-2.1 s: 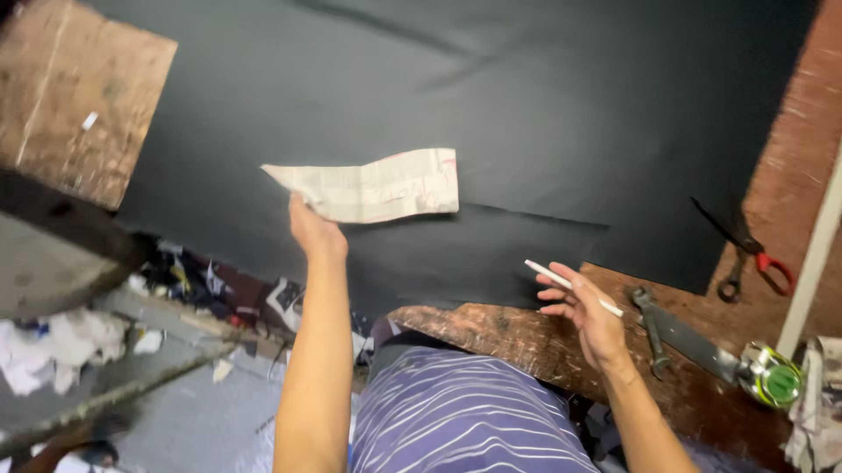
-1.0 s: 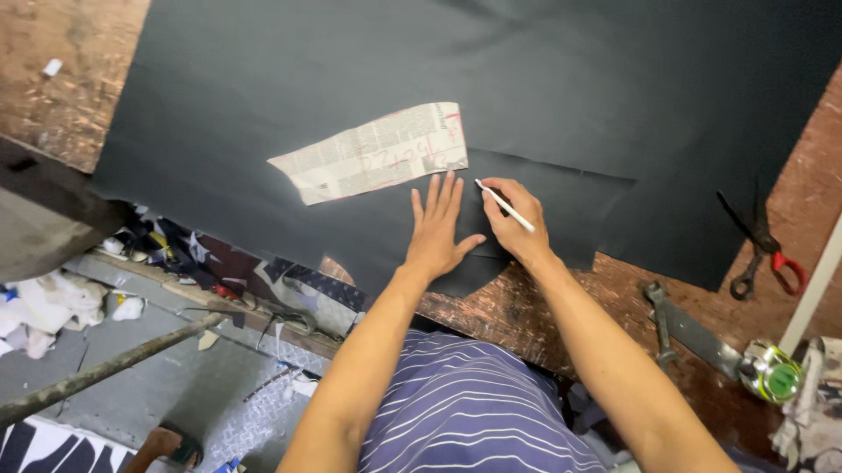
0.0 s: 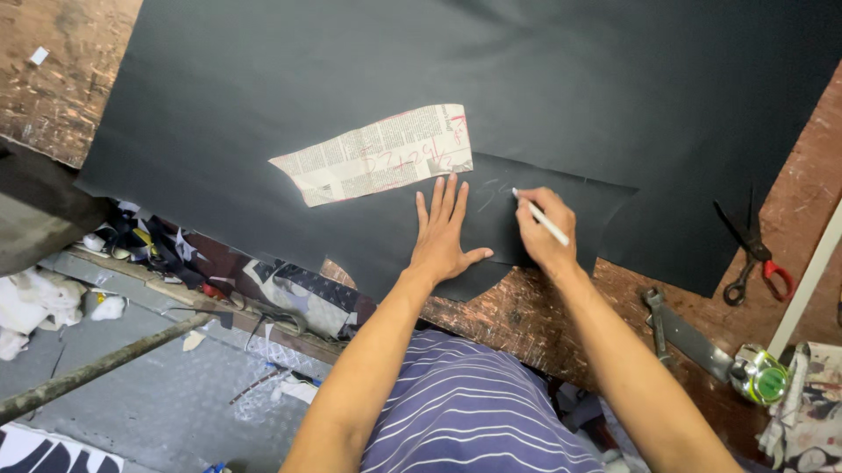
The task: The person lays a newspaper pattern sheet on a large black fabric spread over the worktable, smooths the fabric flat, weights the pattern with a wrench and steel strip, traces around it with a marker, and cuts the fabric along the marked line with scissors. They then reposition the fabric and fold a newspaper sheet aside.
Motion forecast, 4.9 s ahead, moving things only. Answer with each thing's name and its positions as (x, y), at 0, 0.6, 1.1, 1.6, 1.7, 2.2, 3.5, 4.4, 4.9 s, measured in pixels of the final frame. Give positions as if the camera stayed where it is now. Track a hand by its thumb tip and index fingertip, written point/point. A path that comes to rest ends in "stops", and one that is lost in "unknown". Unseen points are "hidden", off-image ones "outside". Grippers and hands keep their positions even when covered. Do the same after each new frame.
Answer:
white marking pen: (541, 217) (514, 240) (511, 246) (532, 251) (547, 236) (567, 222) (576, 239) (582, 342) (590, 337)
left hand: (489, 257)/(462, 182) (486, 258)/(459, 181) (484, 260)/(459, 181) (487, 260)/(458, 179) (487, 259)/(458, 178) (487, 256)/(457, 176) (486, 256)/(456, 176) (375, 178)/(351, 150) (428, 185)/(404, 152)
right hand: (518, 203)/(515, 196) (494, 229)/(494, 214) (494, 233)/(489, 223) (514, 234)/(510, 225) (527, 223)/(524, 212) (540, 208)/(538, 202) (555, 225)/(550, 220) (572, 319)/(576, 296) (579, 314)/(580, 292)

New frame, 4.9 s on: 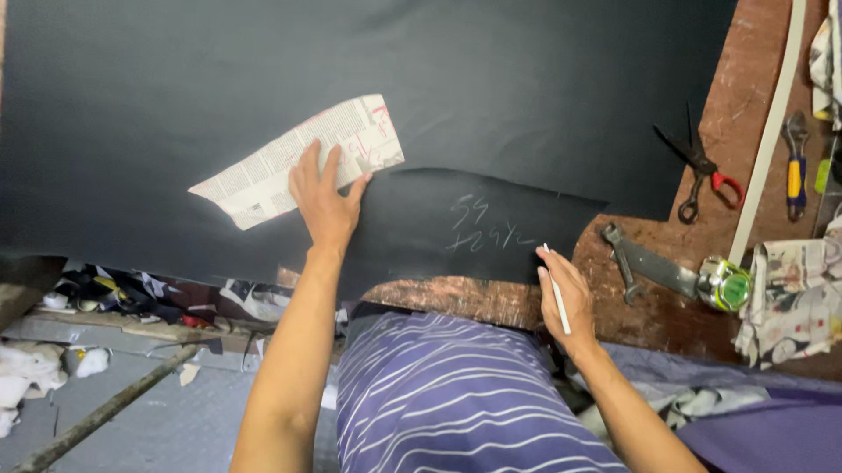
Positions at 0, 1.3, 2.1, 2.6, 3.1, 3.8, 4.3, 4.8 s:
newspaper pattern piece: (305, 160) (804, 215) outside outside outside outside hidden hidden
white marking pen: (556, 292) (794, 302) outside outside outside outside hidden hidden
cut black fabric piece with white backing: (484, 227) (484, 227) (484, 227) (484, 227) (484, 227) (484, 227) (484, 227) (496, 203)
left hand: (368, 177)/(336, 149) (720, 235)/(709, 204) (685, 226)/(681, 204) (673, 242)/(668, 226) (641, 261)/(642, 245) (656, 256)/(660, 239) (628, 272)/(623, 253) (563, 253)/(559, 224)
right hand: (542, 271)/(539, 250) (762, 269)/(769, 255) outside outside outside outside unknown

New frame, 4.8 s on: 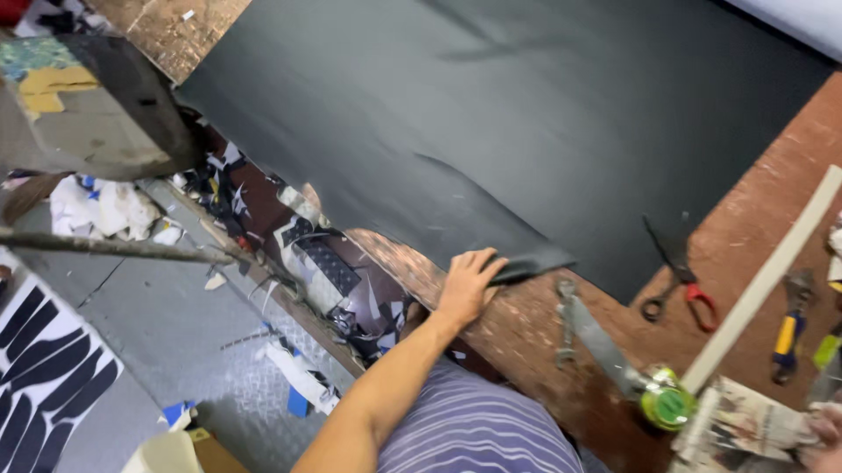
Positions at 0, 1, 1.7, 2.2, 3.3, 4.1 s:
white marking pen: hidden (556, 335) (523, 300) (489, 302) (512, 321) (500, 310)
cut black fabric piece with white backing: (467, 221) (422, 154) (372, 158) (358, 151) (261, 104) (250, 103)
left hand: (502, 288)/(505, 258) (356, 187)/(404, 167) (358, 195)/(352, 154) (345, 190)/(336, 156) (284, 151)/(266, 109) (273, 151)/(254, 108)
right hand: outside (550, 306)/(558, 304) (513, 276)/(519, 275) (478, 283)/(482, 279) (502, 302)/(506, 299) (489, 292)/(494, 288)

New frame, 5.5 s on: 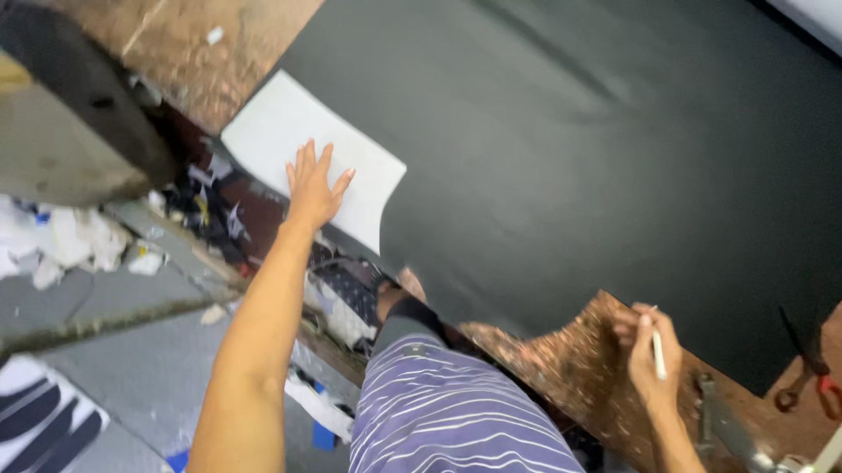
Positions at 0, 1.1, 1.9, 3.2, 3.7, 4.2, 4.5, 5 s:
white marking pen: (657, 344) (593, 124) (534, 259) (430, 215) (431, 214) (431, 216) (437, 219) (638, 416)
large black fabric sheet: (579, 145) (499, 161) (539, 172) (543, 118) stops
cut black fabric piece with white backing: (316, 158) (349, 121) (359, 119) (350, 123) stops
left hand: (353, 172)/(330, 141) outside (298, 129)/(303, 103) (274, 150)/(271, 117) (274, 151)/(273, 119) (274, 151)/(273, 118) (275, 142)/(271, 120) (372, 200)/(381, 169)
right hand: (642, 317)/(632, 305) (583, 105)/(615, 96) (525, 242)/(558, 230) (407, 204)/(442, 182) (407, 204)/(443, 182) (409, 204)/(443, 182) (419, 208)/(448, 182) (645, 397)/(651, 392)

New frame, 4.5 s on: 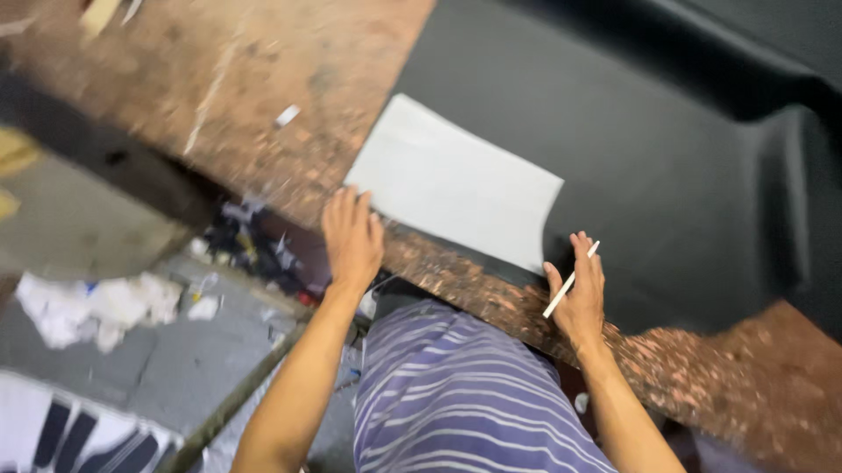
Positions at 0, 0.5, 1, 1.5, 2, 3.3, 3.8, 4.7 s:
white marking pen: (571, 279) (791, 435) outside outside outside (506, 181) (806, 263) outside
open-ended steel wrench: hidden outside outside outside outside (501, 164) (513, 177) (513, 177)
flat steel strip: hidden outside outside (828, 425) (826, 458) (439, 179) stops
left hand: (373, 217)/(364, 194) (498, 269)/(503, 236) (554, 325)/(562, 299) (603, 337)/(620, 315) (557, 321)/(569, 296) (475, 258)/(472, 230) (561, 271)/(566, 242) unknown
right hand: (546, 268)/(575, 236) (800, 417)/(803, 410) (825, 429)/outside (815, 414)/outside (835, 411)/outside (505, 184)/(507, 176) (801, 259)/(794, 253) outside

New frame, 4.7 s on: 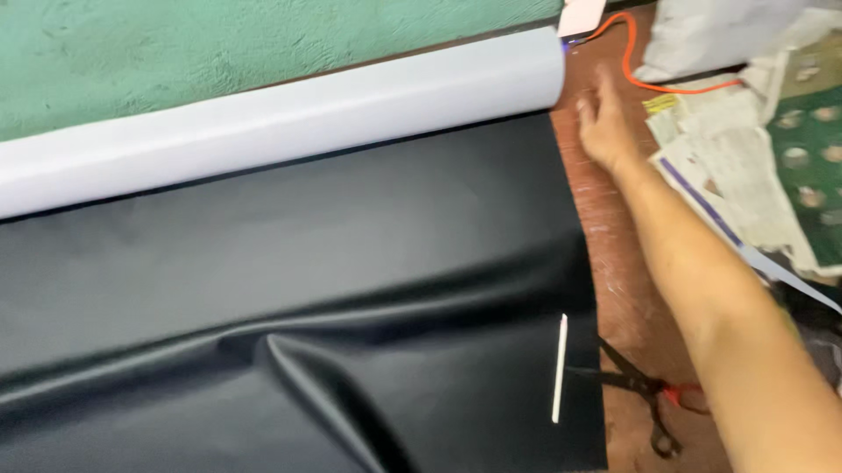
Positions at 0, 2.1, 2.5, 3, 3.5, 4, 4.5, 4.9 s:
red and black handled scissors: (650, 388) (650, 388) (650, 388) (654, 372) (646, 453) outside outside outside
right hand: (575, 95)/(602, 49) (540, 368)/(557, 327) (580, 371)/(589, 343) (653, 408)/(673, 386) (623, 465)/(636, 438) outside outside outside

